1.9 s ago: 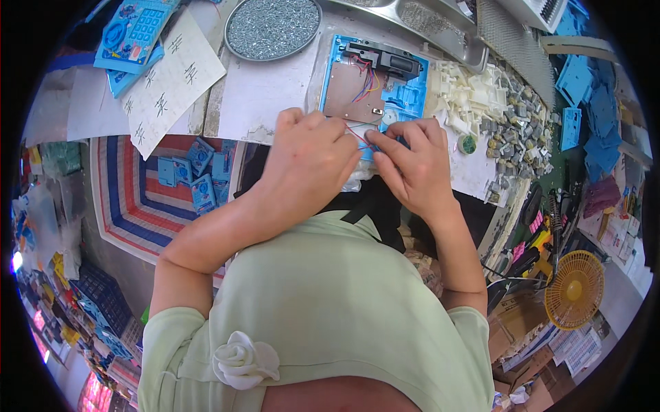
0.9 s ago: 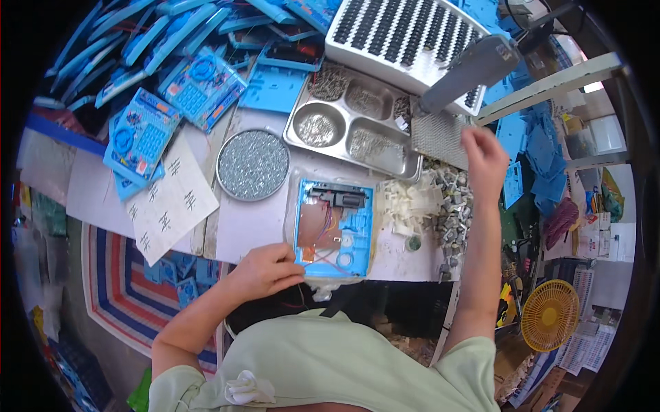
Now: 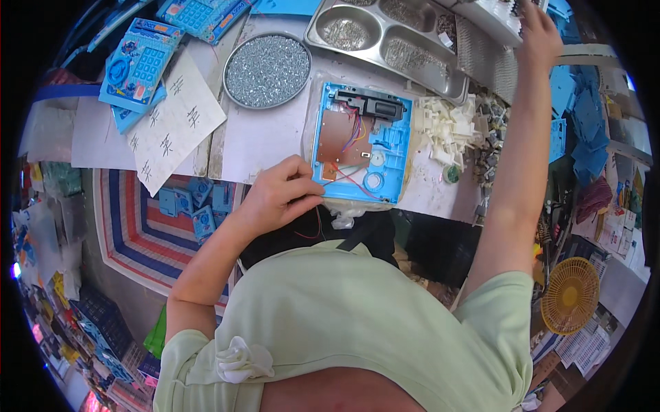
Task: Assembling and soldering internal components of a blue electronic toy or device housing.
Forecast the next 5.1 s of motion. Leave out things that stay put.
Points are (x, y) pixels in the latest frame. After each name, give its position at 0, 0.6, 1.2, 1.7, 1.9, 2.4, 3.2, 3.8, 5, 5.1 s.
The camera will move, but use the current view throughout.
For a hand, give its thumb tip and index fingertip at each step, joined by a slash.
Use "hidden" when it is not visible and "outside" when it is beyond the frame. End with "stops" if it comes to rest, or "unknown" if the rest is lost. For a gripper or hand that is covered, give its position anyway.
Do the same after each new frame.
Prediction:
white plastic latch: hidden hidden hidden (449, 154) (457, 155) (478, 148) (474, 148) (440, 105) (424, 200) (421, 200)
small metal spring: hidden hidden hidden hidden hidden hidden hidden (432, 106) (381, 152) (376, 153)
left hand: (316, 204)/(318, 192) (315, 202)/(318, 191) (310, 202)/(314, 192) (360, 62)/(356, 54) (408, 65)/(407, 63) (437, 42)/(429, 41) (414, 57)/(419, 49) (424, 111)/(435, 94) (380, 153)/(388, 141) (373, 156)/(382, 145)
right hand: (528, 8)/(524, 4) (387, 182)/(385, 171) (397, 185)/(393, 168) (448, 160)/(455, 148) (456, 162)/(466, 154) (464, 150)/(473, 140) (460, 150)/(467, 142) (439, 113)/(435, 114) (413, 212)/(436, 191) (410, 212)/(432, 192)

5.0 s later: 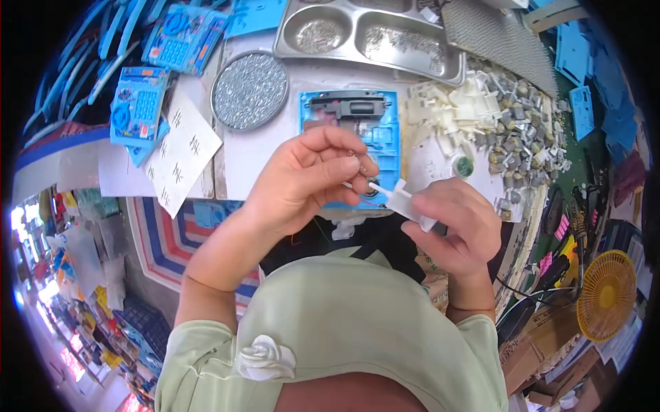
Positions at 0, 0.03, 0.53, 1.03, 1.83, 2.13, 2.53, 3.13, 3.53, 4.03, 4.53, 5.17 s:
white plastic latch: (408, 204) (403, 204) (442, 208) (439, 181) (381, 163) stops
small gray motor: hidden hidden hidden hidden hidden hidden hidden (520, 155) (464, 203) (484, 203) (476, 168) (480, 182)
small metal spring: (354, 157) (349, 159) (389, 166) (416, 173) (364, 160) (365, 159) (363, 159) hidden hidden hidden hidden hidden
left hand: (350, 158)/(363, 143) (345, 162)/(357, 148) (367, 182)/(375, 167) (381, 159)/(379, 154) (351, 153)/(349, 147) (354, 156)/(351, 150) (345, 155)/(345, 152) (410, 170)/(419, 157) (463, 202)/(432, 188) (444, 36)/(433, 30) (449, 94)/(443, 85) (440, 35)/(442, 28)
right hand: (402, 218)/(417, 194) (399, 219)/(412, 196) (436, 223)/(439, 194) (439, 193)/(444, 168) (398, 174)/(393, 159) (392, 174)/(393, 157) (385, 180)/(379, 163) (505, 147)/(516, 143) (446, 213)/(462, 182) (475, 216)/(479, 181) (461, 171)/(463, 153) (464, 186)/(478, 167)

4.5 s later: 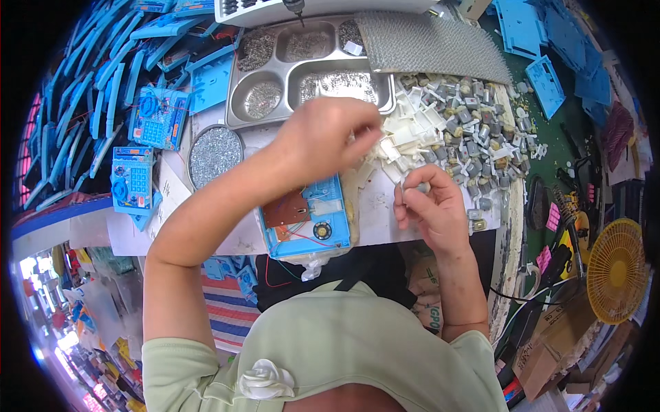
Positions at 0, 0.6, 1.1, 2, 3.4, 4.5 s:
small gray motor: (421, 190) (437, 201) (436, 207) (443, 191) (359, 235) (335, 248)
left hand: (374, 126)/(368, 119) (368, 65)/(369, 56) (367, 69)/(364, 63) (326, 147)/(331, 133) (337, 247)/(332, 231) (317, 246)/(311, 242)
right hand: (404, 197)/(405, 178) (421, 208)/(432, 186) (420, 219)/(427, 196) (437, 204)/(441, 181) (354, 256)/(351, 218) (338, 258)/(328, 244)

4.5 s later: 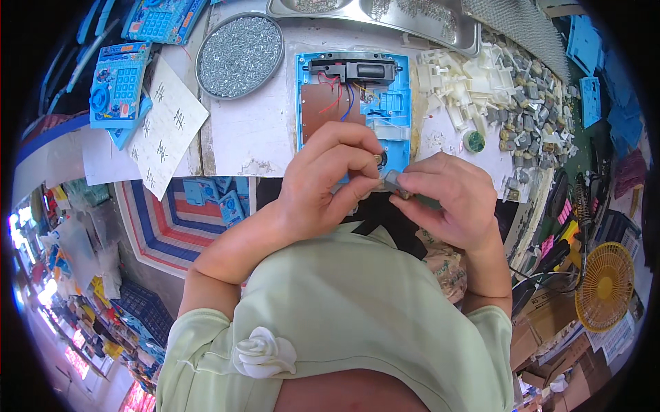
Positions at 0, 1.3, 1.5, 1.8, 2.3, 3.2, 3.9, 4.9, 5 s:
small gray motor: (397, 183) (395, 102) stops
thin blue and yellow wires: (350, 102) (350, 102) (350, 102) (349, 100) (364, 106) (389, 100) hidden hidden hidden
left hand: (373, 176)/(373, 170) (336, 141)/(349, 126) (338, 142)/(348, 126) (318, 136)/(321, 102) (342, 110)/(350, 95) (373, 98)/(379, 87) (380, 100)/(382, 91) stops
right hand: (395, 195)/(403, 177) (404, 111)/(405, 92) (392, 110)/(389, 91) (367, 101)/(363, 89) (371, 105)/(368, 93) (397, 101)/(410, 99) (586, 251)/(581, 239) (439, 166)/(461, 155) (437, 167)/(460, 156)

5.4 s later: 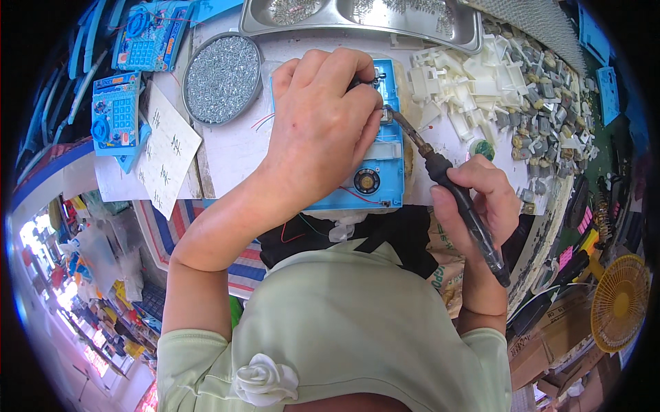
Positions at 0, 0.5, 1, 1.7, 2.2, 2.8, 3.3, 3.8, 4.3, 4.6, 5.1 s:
black soldering iron: (450, 180) (454, 182) (463, 181) (453, 178) (451, 180) (465, 186) (472, 189) (471, 190) (463, 194) (457, 195) (448, 195)
left hand: (368, 115)/(372, 105) (367, 114)/(372, 104) (365, 115)/(372, 104) (368, 116)/(372, 104) (368, 116)/(372, 104) (369, 114)/(371, 106) (368, 115)/(370, 106) (366, 116)/(371, 103) (366, 128)/(371, 116) stops
right hand: (429, 185)/(453, 173) (435, 186)/(459, 175) (445, 187)/(469, 172) (434, 184)/(458, 172) (432, 185)/(456, 173) (445, 191)/(470, 176) (450, 193)/(478, 181) (451, 193)/(476, 181) (442, 201)/(469, 185) (437, 202)/(462, 188) (429, 201)/(451, 187)

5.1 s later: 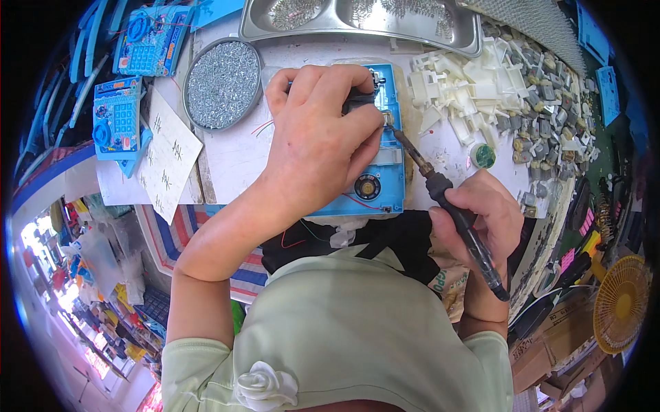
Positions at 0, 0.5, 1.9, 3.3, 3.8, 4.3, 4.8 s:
black soldering iron: (449, 200) (469, 198) (400, 89) (437, 163) (417, 177) (414, 174) (422, 177)
left hand: (364, 135)/(372, 124) (363, 136)/(373, 125) (346, 112)/(344, 103) (332, 115)/(324, 111) stops
right hand: (430, 207)/(452, 192) (447, 204)/(473, 191) (375, 129)/(399, 69) (419, 167)/(442, 150) (402, 183)/(414, 169) (401, 180)/(412, 166) (408, 180)/(419, 165)

